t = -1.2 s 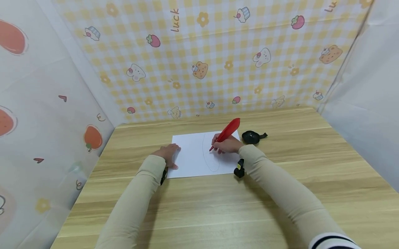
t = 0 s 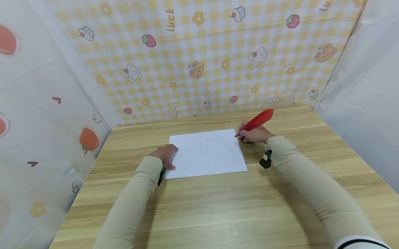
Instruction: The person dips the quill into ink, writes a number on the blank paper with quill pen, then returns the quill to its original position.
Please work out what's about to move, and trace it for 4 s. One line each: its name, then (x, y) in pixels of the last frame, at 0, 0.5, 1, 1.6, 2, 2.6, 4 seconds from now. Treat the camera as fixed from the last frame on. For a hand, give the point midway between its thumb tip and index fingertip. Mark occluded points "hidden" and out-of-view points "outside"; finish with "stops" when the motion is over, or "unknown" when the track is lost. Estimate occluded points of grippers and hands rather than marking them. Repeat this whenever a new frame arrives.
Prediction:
red feather quill pen: (255, 122) (268, 122) (272, 128) (270, 140) (271, 146) (271, 154) (271, 158)
right hand: (238, 133) (251, 130) (258, 132) (260, 134) (261, 137) (261, 140) (261, 142)

